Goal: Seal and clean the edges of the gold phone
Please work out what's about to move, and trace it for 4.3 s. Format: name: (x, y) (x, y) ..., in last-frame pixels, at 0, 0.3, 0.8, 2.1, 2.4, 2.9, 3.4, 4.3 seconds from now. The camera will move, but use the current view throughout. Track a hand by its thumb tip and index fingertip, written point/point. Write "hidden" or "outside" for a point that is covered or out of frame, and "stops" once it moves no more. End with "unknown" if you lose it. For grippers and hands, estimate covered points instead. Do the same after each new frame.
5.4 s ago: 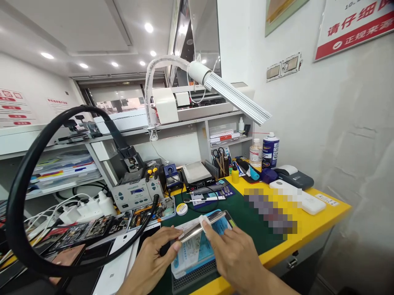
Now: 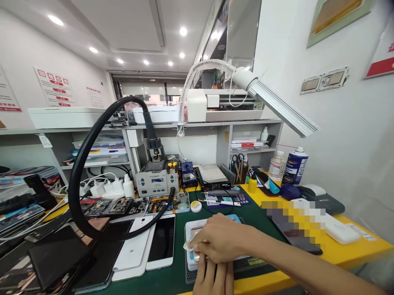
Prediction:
gold phone with white front: (214, 238) (219, 240) (222, 241) (223, 234) stops
small white wipe: (187, 245) (194, 218) (215, 213) (211, 198) (211, 198) (210, 200) (210, 201) (223, 185)
right hand: (201, 246)/(190, 252) (199, 219)/(205, 230) (218, 207)/(221, 215) (213, 192)/(218, 207) (214, 190)/(211, 204) (212, 194)/(212, 205) (213, 194)/(211, 206) (226, 181)/(224, 186)

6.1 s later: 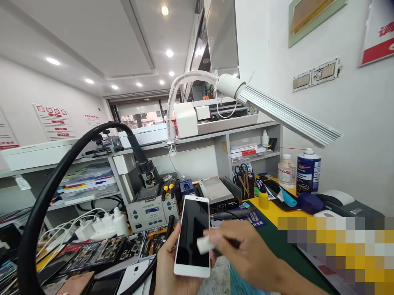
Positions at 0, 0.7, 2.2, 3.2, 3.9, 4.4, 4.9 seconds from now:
gold phone with white front: (194, 235) (195, 235) (183, 232) hidden hidden (208, 262) (208, 282)
small white wipe: (204, 244) (186, 241) (183, 261) (229, 228) (239, 225) (276, 251) (279, 260)
left hand: (185, 223)/(202, 226) (187, 230)/(195, 230) (176, 229)/(193, 221) unknown
right hand: (211, 237)/(205, 248) (194, 245)/(189, 240) (193, 293)/(178, 265) (246, 249)/(230, 231) (255, 246)/(238, 229) (276, 242)/(293, 265) (253, 227)/(257, 228)

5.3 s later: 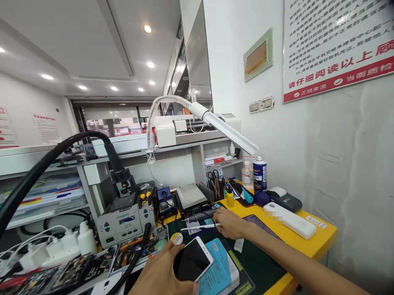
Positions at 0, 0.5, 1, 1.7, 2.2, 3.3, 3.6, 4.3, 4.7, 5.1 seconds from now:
gold phone with white front: (187, 264) (188, 270) (183, 270) stops
white toothbrush with dark grip: (201, 227) (215, 207) (219, 230) (218, 231) (218, 228) stops
left hand: (190, 285)/(185, 246) (190, 289)/(187, 251) (183, 287)/(183, 253) stops
right hand: (217, 227)/(217, 224) (229, 204)/(232, 210) (222, 207)/(221, 213) (221, 213)/(223, 218) (222, 212)/(224, 217) stops

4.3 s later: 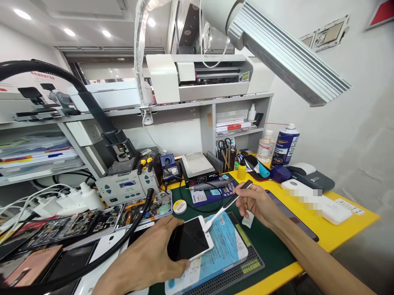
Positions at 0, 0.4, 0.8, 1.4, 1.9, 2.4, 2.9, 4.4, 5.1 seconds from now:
white toothbrush with dark grip: (229, 204) (229, 205) (229, 203) (229, 205) (232, 210) (238, 216) stops
right hand: (235, 188)/(236, 192) (235, 189)/(238, 193) (235, 189)/(239, 193) (235, 190)/(238, 195) (240, 196)/(240, 201) (248, 204)/(247, 206) (248, 205)/(247, 206) (245, 206)/(244, 206) (245, 208)/(245, 207)

